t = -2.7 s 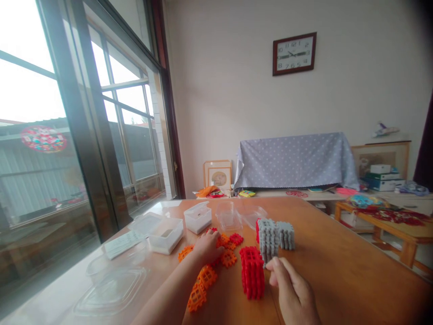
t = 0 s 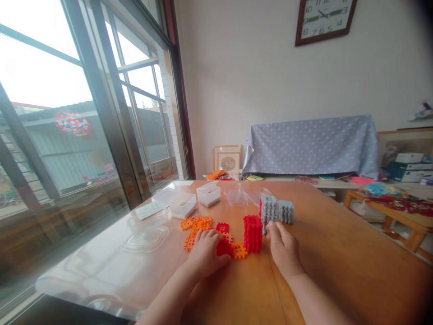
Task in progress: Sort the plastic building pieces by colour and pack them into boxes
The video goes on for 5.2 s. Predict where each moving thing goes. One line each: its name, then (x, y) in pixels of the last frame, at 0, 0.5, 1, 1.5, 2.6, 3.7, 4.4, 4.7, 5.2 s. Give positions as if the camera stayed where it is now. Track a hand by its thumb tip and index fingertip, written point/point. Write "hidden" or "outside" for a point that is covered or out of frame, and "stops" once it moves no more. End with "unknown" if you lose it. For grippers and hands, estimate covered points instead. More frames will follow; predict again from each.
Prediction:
red lattice piece: (224, 248) (225, 230) (248, 226) (252, 229) (251, 217) hidden hidden hidden hidden
red lattice piece: (223, 227) (223, 227) (223, 227) (223, 227) (223, 227) (223, 227) (223, 228) (225, 226) (223, 216)
left hand: (229, 259)/(225, 247) (229, 240)/(225, 224) (257, 234)/(244, 219) (252, 242)/(251, 222) (250, 227)/(246, 214) (236, 245)/(241, 238) (225, 233)/(222, 233) (227, 229)/(223, 225) (219, 213)/(220, 220)
right hand: (272, 224)/(267, 234) (273, 225)/(267, 230) (252, 242)/(254, 220) (256, 241)/(257, 220) (276, 224)/(271, 216) (273, 225)/(264, 225) stops

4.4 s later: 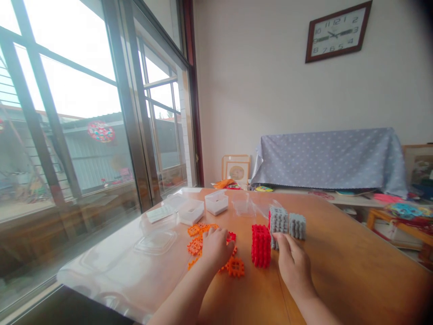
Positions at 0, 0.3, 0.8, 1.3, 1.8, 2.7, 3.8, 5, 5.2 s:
red lattice piece: (231, 237) (233, 235) (231, 224) (231, 233) (259, 235) (259, 220) hidden hidden hidden
left hand: (232, 242)/(229, 242) (235, 239)/(230, 234) (227, 221)/(227, 229) (226, 226)/(225, 235) (254, 230)/(254, 234) (257, 230)/(254, 216) (256, 224)/(274, 231) (219, 242)/(220, 239) (214, 242)/(217, 239)
right hand: (281, 237)/(273, 239) (282, 237)/(273, 238) (283, 237)/(275, 238) (282, 238)/(274, 237) (276, 246)/(270, 240) (290, 235)/(281, 232) (276, 237)/(266, 231) (280, 239)/(272, 235) (279, 239)/(272, 236)

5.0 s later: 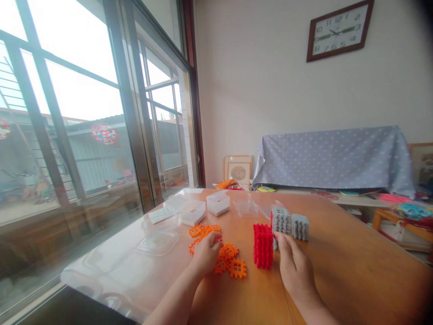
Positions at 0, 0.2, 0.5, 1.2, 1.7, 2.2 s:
red lattice piece: (219, 241) (217, 241) (222, 242) (220, 230) (228, 232) (245, 229)
left hand: (220, 243)/(222, 240) (216, 243)/(219, 239) (219, 247)/(223, 248) (225, 229)/(225, 222) (228, 225)/(222, 233) (242, 232)/(236, 235)
right hand: (282, 240)/(274, 236) (282, 240)/(274, 237) (282, 240)/(275, 237) (283, 241)/(276, 237) (281, 240)/(275, 236) (272, 247)/(273, 239)

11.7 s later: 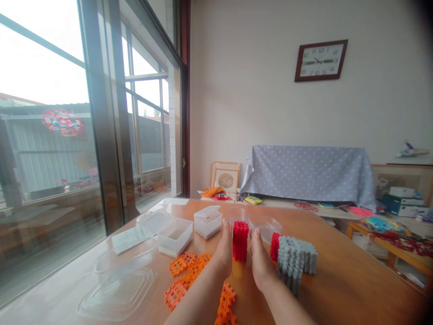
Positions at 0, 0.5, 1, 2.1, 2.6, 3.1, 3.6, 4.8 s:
pile of orange building pieces: (196, 280) (196, 280) (196, 280) (196, 280) outside (225, 308) (232, 303) (223, 297)
pale orange lattice piece: hidden hidden hidden (255, 313) (256, 309) (257, 306) (258, 303) (259, 312)
left hand: (230, 221)/(241, 223) (227, 222)/(238, 224) (196, 266)/(199, 259) (204, 269)/(198, 263) (233, 322)/(227, 270) (224, 313)/(225, 285) (222, 288)/(224, 273) (222, 321)/(220, 292)
right hand: (256, 232)/(246, 227) (257, 234)/(251, 227) (231, 246)/(226, 242) (256, 282)/(251, 278) outside/(250, 281) outside/(228, 296) (258, 286)/(256, 276) outside/(258, 309)

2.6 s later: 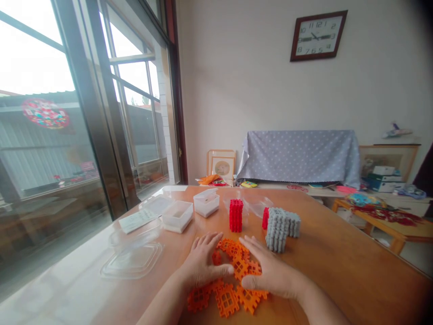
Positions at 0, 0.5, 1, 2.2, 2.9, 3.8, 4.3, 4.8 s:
pile of orange building pieces: (229, 273) (223, 260) (228, 256) (221, 253) (220, 247) stops
orange lattice piece: hidden hidden (233, 273) (233, 273) (230, 270) (232, 268) (233, 268) (233, 264)
left hand: (230, 270)/(224, 236) (222, 266)/(222, 248) (220, 248)/(222, 238) (221, 271)/(218, 252) (230, 282)/(231, 263) (229, 283)/(238, 262) (236, 287)/(236, 261) (237, 280)/(238, 257)
right hand: (249, 281)/(243, 242) (233, 282)/(226, 254) (249, 245)/(248, 240) (254, 273)/(250, 262) (258, 278)/(255, 264) (258, 279)/(257, 268) (254, 276)/(256, 262) (251, 276)/(235, 246)

